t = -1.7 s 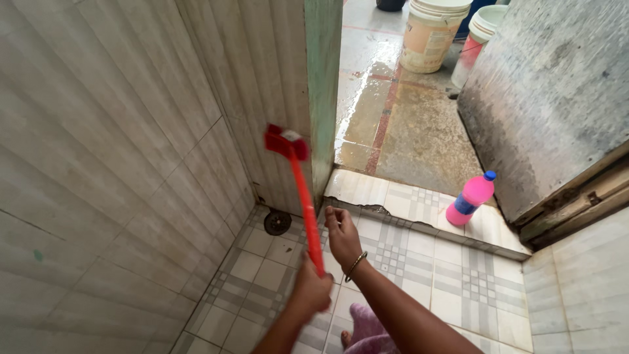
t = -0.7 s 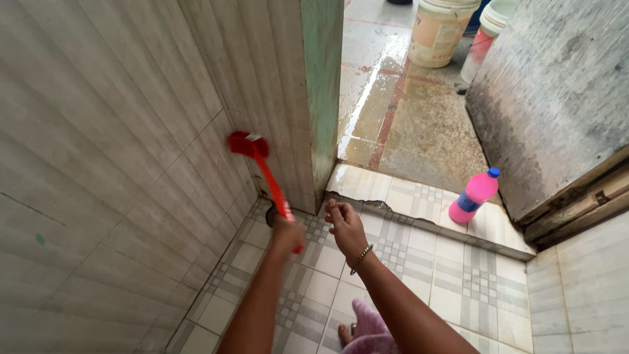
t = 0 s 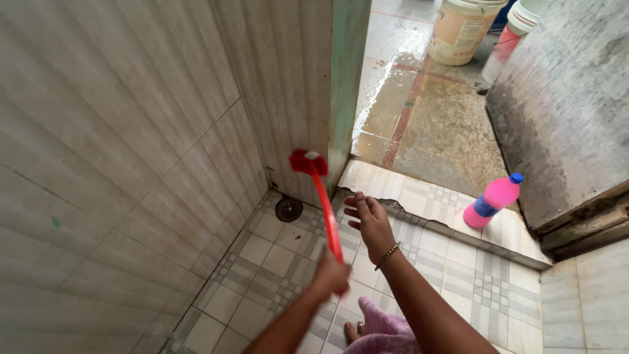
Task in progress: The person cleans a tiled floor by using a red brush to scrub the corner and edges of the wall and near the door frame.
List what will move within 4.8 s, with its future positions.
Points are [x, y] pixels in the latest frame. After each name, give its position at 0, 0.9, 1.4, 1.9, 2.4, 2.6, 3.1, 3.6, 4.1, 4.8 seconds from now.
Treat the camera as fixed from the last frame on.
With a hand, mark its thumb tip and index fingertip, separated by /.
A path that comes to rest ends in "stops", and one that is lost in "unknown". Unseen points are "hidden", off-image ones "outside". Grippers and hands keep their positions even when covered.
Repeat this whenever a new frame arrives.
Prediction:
red long-handled scrub brush: [325, 205] [304, 201] [290, 201] [283, 201] [254, 209] [248, 221] [202, 263] [227, 228] [241, 207] [239, 226]
left hand: [343, 262]/[332, 251] [328, 235]/[324, 236] [314, 235]/[311, 236] [300, 234]/[297, 236] [279, 286]/[253, 270] [263, 293]/[239, 273] [192, 288]/[172, 283] [180, 288]/[164, 283] [181, 287]/[168, 284] [202, 286]/[187, 281]
right hand: [361, 195]/[349, 202] [374, 196]/[358, 205] [364, 204]/[352, 211] [354, 211]/[345, 215] [254, 264]/[259, 262] [252, 259]/[250, 258] [214, 288]/[207, 298] [227, 246]/[218, 258] [248, 217]/[237, 229] [243, 234]/[239, 247]

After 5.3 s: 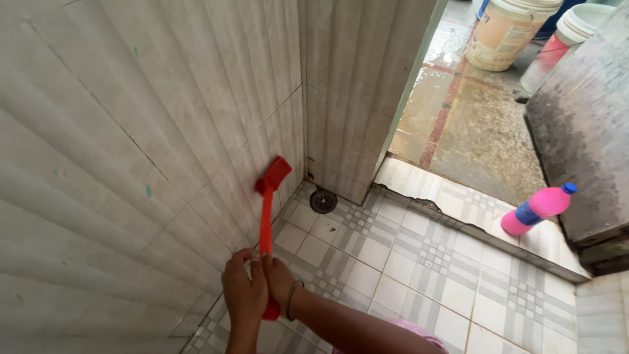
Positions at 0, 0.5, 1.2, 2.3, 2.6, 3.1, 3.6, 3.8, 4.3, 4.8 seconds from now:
red long-handled scrub brush: [265, 225] [275, 213] [302, 175] [301, 172] [280, 204] [281, 193] [299, 181] [281, 203] [279, 199] [291, 171]
left hand: [259, 256]/[252, 252] [251, 242]/[243, 244] [265, 237]/[251, 238] [267, 233]/[255, 234] [268, 234]/[255, 234] [268, 233]/[254, 235] [264, 232]/[252, 235] [271, 231]/[258, 231] [266, 232]/[254, 233] [258, 239]/[245, 241]
right hand: [269, 251]/[264, 262] [287, 248]/[284, 260] [304, 206]/[299, 223] [308, 246]/[311, 241] [294, 267]/[297, 263] [287, 244]/[289, 248] [298, 219]/[300, 231] [291, 245]/[294, 253] [293, 249]/[296, 247] [295, 236]/[300, 227]

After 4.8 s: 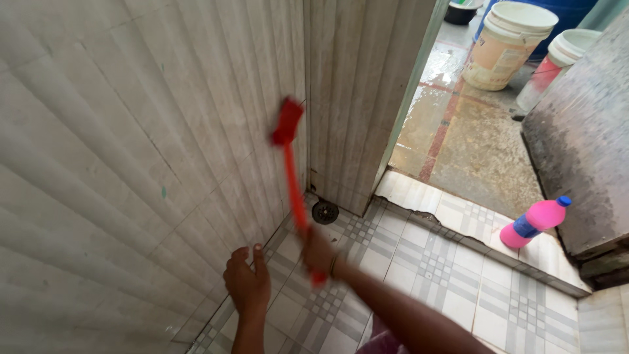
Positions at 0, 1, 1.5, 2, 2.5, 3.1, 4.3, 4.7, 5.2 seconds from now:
red long-handled scrub brush: [293, 184] [307, 156] [303, 140] [301, 144] [290, 158] [313, 252] [319, 272] [352, 259] [324, 306]
left hand: [260, 248]/[248, 250] [269, 246]/[257, 249] [273, 241]/[262, 244] [268, 242]/[256, 244] [270, 249]/[259, 252] [277, 261]/[262, 264] [294, 258]/[279, 259] [297, 255]/[281, 255] [315, 260]/[297, 256]
right hand: [296, 247]/[301, 238] [309, 222]/[309, 213] [304, 199]/[304, 209] [307, 207]/[308, 207] [293, 215]/[296, 219] [320, 275]/[325, 286] [337, 316]/[344, 322] [364, 294]/[375, 299] [338, 322]/[346, 324]

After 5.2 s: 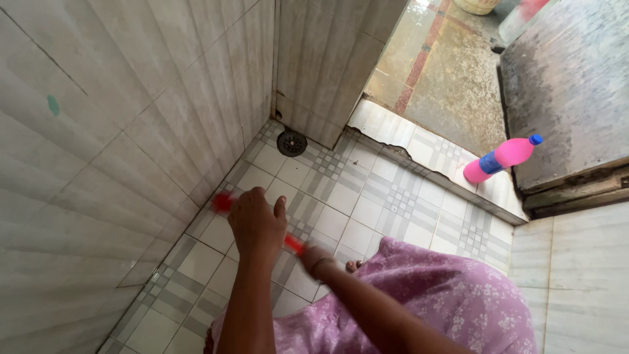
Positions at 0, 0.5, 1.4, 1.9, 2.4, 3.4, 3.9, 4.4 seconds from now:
red long-handled scrub brush: [289, 241] [278, 261] [348, 239] [316, 220] [314, 246] [379, 195] [376, 179] [344, 194]
left hand: [283, 199]/[263, 193] [284, 206]/[259, 195] [313, 221]/[289, 201] [319, 218]/[296, 202] [339, 213]/[319, 198] [342, 222]/[324, 195] [341, 223]/[322, 198] [346, 223]/[328, 199]
right hand: [303, 256]/[311, 258] [294, 267]/[304, 268] [350, 272]/[360, 276] [335, 248]/[343, 252] [328, 250]/[333, 257] [389, 228]/[396, 233] [386, 210]/[394, 215] [356, 226]/[365, 231]

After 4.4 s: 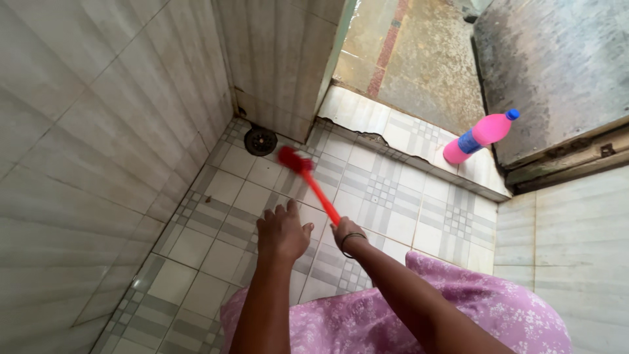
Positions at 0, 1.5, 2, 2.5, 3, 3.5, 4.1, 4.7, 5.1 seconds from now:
red long-handled scrub brush: [316, 189] [313, 194] [265, 206] [220, 217] [224, 155] [188, 202] [170, 233] [205, 204] [203, 195]
left hand: [312, 227]/[291, 203] [316, 226]/[294, 225] [287, 232]/[283, 233] [231, 255]/[217, 258] [229, 198]/[212, 176] [184, 253]/[170, 224] [158, 294]/[148, 264] [201, 259]/[189, 234] [203, 246]/[188, 222]
right hand: [332, 221]/[343, 224] [327, 226]/[333, 234] [292, 264]/[298, 251] [307, 270]/[307, 244] [365, 246]/[350, 220] [363, 249]/[347, 223] [350, 246]/[338, 223] [344, 247]/[335, 227] [342, 245]/[337, 226]

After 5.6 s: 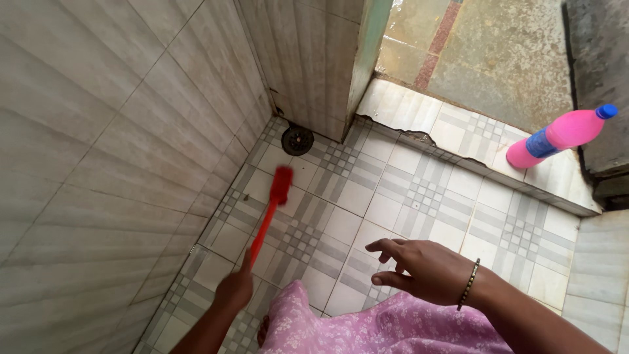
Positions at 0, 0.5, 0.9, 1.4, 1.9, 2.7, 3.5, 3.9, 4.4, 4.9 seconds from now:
red long-handled scrub brush: [267, 218] [298, 224] [315, 212] [350, 182] [384, 180] [368, 181] [375, 203] [350, 200] [368, 218] [388, 243]
left hand: [252, 276]/[245, 248] [272, 276]/[274, 244] [287, 263]/[290, 231] [323, 232]/[327, 203] [361, 229]/[360, 203] [340, 217]/[343, 198] [380, 271]/[370, 234] [353, 268]/[334, 231] [354, 269]/[346, 240] [367, 285]/[362, 255]
right hand: [373, 279]/[369, 250] [384, 275]/[381, 246] [390, 275]/[385, 245] [395, 282]/[391, 249] [399, 297]/[395, 256] [399, 306]/[393, 268] [391, 302]/[388, 263] [391, 299]/[391, 261] [406, 250]/[407, 223] [410, 232]/[413, 210]

